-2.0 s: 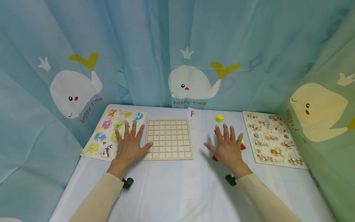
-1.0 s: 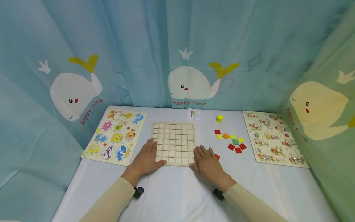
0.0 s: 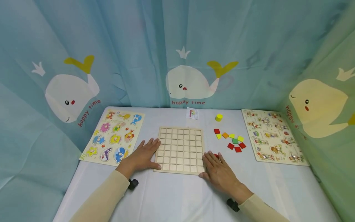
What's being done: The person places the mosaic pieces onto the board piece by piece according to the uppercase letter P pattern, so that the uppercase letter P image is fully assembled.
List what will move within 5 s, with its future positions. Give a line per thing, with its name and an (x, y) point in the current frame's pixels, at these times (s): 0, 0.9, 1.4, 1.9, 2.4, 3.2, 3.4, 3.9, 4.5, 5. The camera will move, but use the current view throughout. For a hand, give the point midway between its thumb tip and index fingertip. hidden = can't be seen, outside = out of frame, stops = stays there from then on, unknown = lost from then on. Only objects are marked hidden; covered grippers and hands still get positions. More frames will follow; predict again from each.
yellow mosaic tile: (219, 136) (219, 136) (219, 136) (219, 136) (215, 139) (212, 141) (212, 141) (211, 139) (205, 135) (191, 132)
right hand: (208, 165) (209, 166) (212, 157) (225, 136) (223, 139) (221, 141) (220, 141) (220, 139) (213, 135) (199, 133)

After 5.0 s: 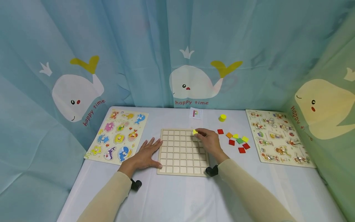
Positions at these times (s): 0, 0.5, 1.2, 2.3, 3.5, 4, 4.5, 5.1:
yellow mosaic tile: (195, 132) (190, 137) stops
right hand: (202, 133) (198, 137) (196, 139) (198, 136) (233, 132) (237, 133) (234, 137) (234, 138)

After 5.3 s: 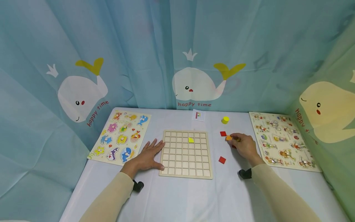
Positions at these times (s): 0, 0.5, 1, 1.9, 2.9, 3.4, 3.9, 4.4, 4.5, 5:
orange square tile: (229, 138) (225, 136) (217, 136) (199, 136) (186, 138) stops
right hand: (237, 139) (235, 137) (226, 137) (208, 136) (195, 138) (194, 140) (193, 140) (192, 140) (193, 140) (196, 135)

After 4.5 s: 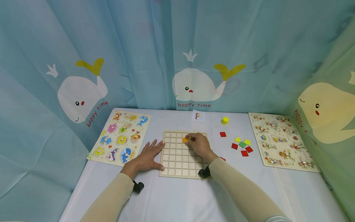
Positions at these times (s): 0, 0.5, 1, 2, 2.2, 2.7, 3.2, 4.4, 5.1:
red square tile: (224, 159) (224, 159) (224, 159) (222, 160) (221, 157) (220, 155) (220, 149) (188, 136) (184, 135)
right hand: (193, 140) (196, 136) (216, 136) (228, 161) (228, 157) (229, 155) (229, 149) (196, 136) (191, 136)

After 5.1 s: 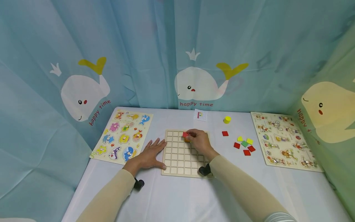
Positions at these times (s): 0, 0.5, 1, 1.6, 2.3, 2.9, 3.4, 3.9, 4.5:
red square tile: (247, 152) (247, 152) (247, 152) (247, 152) (247, 152) (247, 152) (247, 152) (242, 152) (237, 152)
right hand: (193, 135) (190, 137) (189, 138) (188, 139) (193, 132) (203, 131) (228, 136) (252, 147) (248, 152)

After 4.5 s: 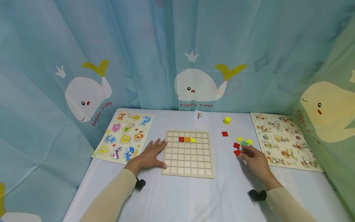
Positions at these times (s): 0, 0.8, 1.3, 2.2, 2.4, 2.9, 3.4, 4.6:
red square tile: (237, 152) (235, 153) (237, 152) (223, 142) (215, 141) (199, 140) (187, 140) (182, 144)
right hand: (248, 152) (245, 155) (247, 153) (232, 143) (225, 142) (207, 140) (195, 140) (189, 144)

